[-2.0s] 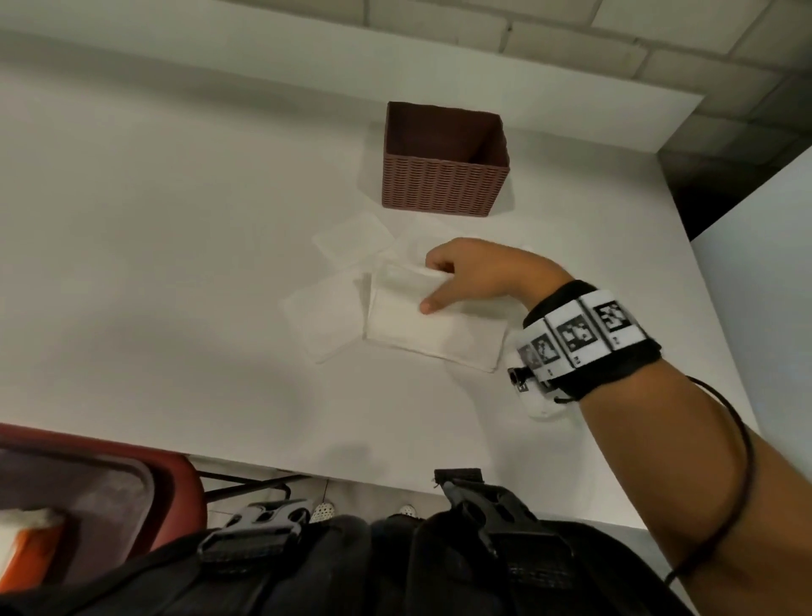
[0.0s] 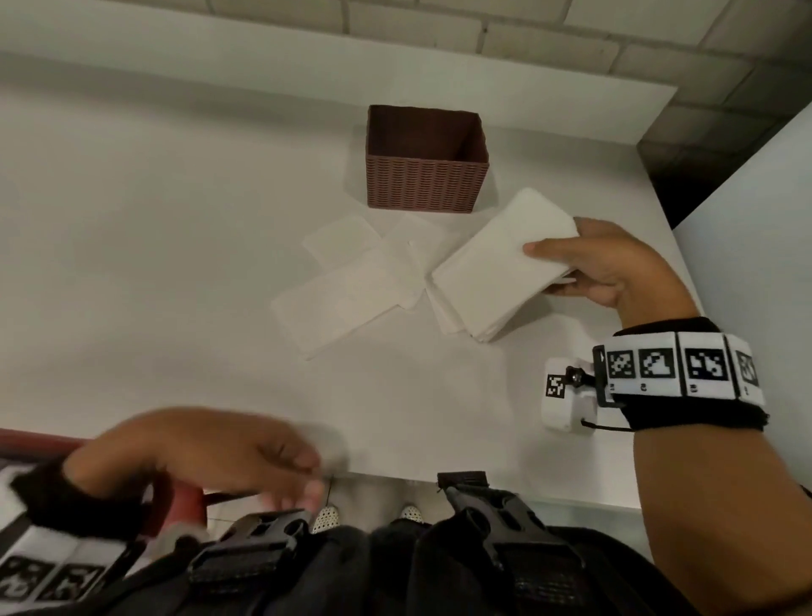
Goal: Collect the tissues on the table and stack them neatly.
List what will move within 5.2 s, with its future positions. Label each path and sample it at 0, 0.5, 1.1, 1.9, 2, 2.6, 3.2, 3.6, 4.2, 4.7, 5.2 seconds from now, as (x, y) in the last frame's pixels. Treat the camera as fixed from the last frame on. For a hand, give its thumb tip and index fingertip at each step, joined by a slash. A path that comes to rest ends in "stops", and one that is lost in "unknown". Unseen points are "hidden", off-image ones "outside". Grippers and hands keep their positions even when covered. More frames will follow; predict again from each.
stack of white tissues: hidden (490, 241) (445, 243) (410, 207) (406, 214) (371, 211) (268, 194) (210, 223) (235, 227) (240, 215) (266, 225)
bunch of loose white tissues: (355, 286) hidden hidden hidden hidden (438, 262) (363, 282) (338, 307) (328, 315) (401, 204) (399, 265)

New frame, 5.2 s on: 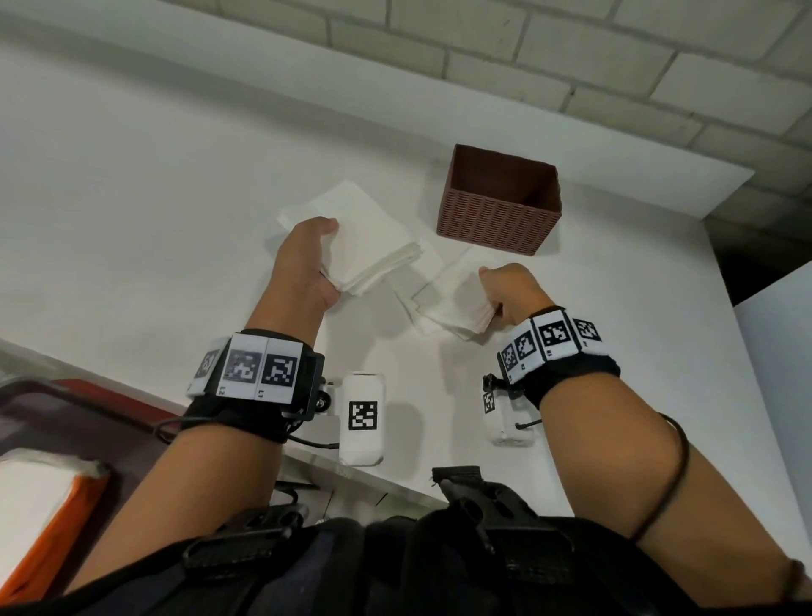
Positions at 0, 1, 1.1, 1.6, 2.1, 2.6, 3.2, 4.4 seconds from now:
stack of white tissues: (354, 236) (356, 242) (351, 242) (339, 251) (356, 269) (425, 251) (414, 239) (412, 243)
bunch of loose white tissues: (455, 293) (497, 264) (509, 247) (438, 286) (446, 281) hidden hidden hidden
left hand: (346, 225)/(346, 218) (349, 230)/(348, 225) (344, 232)/(343, 225) (332, 246)/(320, 236) (339, 263)/(334, 242) (394, 233)/(411, 233) (379, 236)/(398, 234) (403, 229)/(413, 241)
right hand: (483, 269)/(483, 281) (494, 256)/(504, 257) (508, 240)/(531, 235) (429, 268)/(443, 255) (437, 275)/(462, 262) (422, 218)/(431, 227) (444, 190)/(460, 200) (455, 179)/(490, 188)

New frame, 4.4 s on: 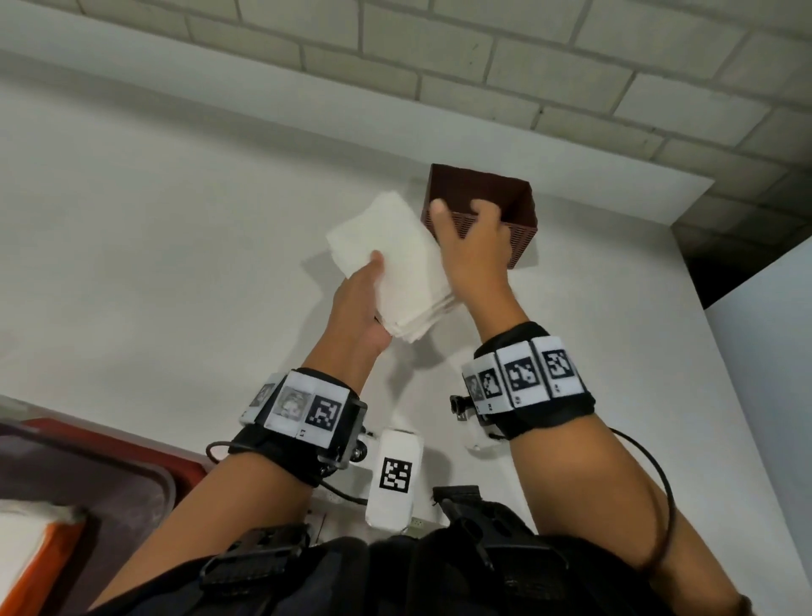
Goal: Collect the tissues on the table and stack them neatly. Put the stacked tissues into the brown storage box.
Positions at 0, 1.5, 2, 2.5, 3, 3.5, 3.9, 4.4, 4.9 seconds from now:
stack of white tissues: (393, 264) (466, 269) (451, 203) (449, 226) (474, 277) (503, 186) (485, 193) (465, 208) hidden
left hand: (384, 251)/(394, 261) (441, 276)/(422, 238) (395, 168)/(451, 167) (425, 207)/(449, 202) (443, 262)/(425, 226) (468, 179)/(473, 175) (447, 192)/(456, 184) (435, 234)/(445, 220) unknown
right hand: (432, 202)/(466, 208) (483, 285)/(494, 253) (466, 223)/(568, 162) (455, 232)/(525, 178) (487, 282)/(485, 269) (545, 193)/(548, 153) (519, 190)/(508, 178) (487, 202)/(496, 211) unknown

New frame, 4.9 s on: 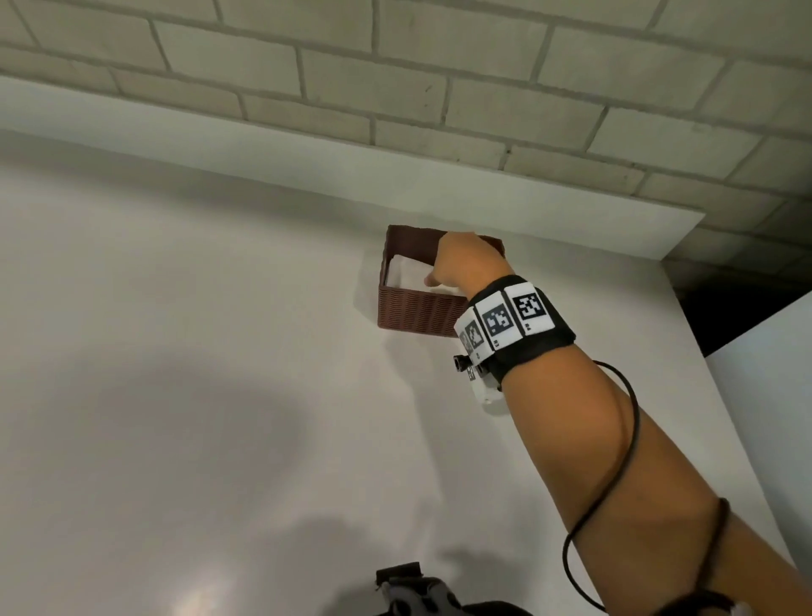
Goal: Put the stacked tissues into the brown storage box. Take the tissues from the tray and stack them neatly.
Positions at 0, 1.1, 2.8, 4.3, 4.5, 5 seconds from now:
thick stack of white napkins: hidden outside hidden (387, 525) (386, 525) (394, 541)

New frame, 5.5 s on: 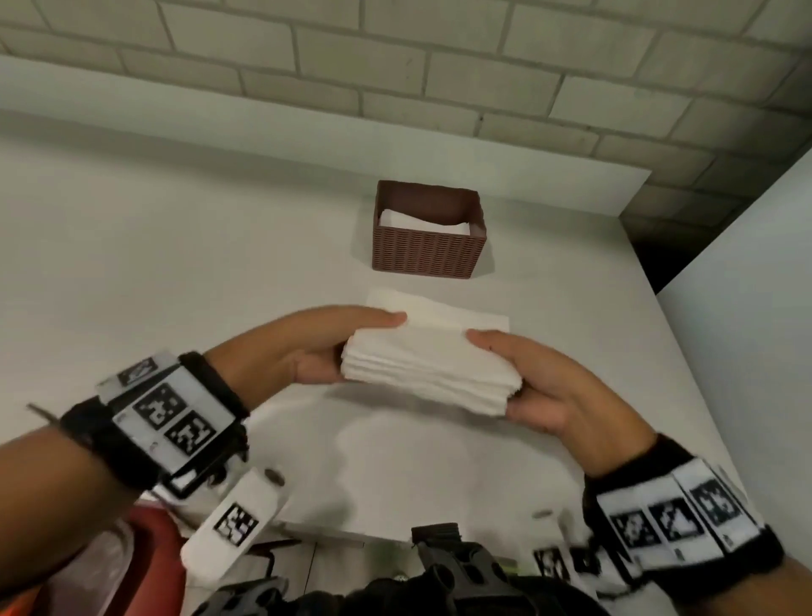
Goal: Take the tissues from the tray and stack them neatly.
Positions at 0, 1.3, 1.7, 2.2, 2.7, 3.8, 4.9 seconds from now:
thick stack of white napkins: (431, 358) hidden hidden (415, 219) stops

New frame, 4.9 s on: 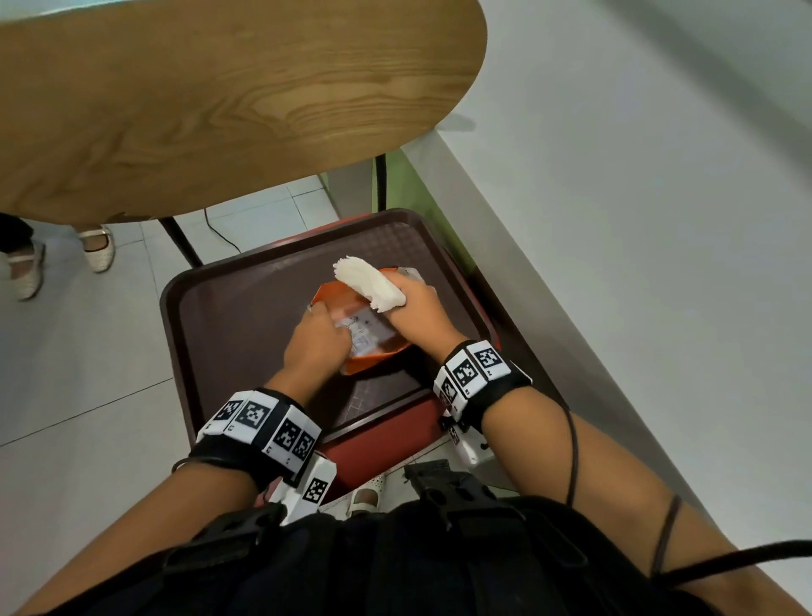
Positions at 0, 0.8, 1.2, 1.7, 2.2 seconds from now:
thinner stack of white napkins: (369, 283) (632, 283) outside outside outside
orange tissue wrapper: (363, 325) (353, 297) stops
left hand: (341, 327)/(333, 315) (671, 248)/(671, 262) outside outside outside
right hand: (377, 299)/(363, 280) (610, 295)/(669, 235) outside outside outside

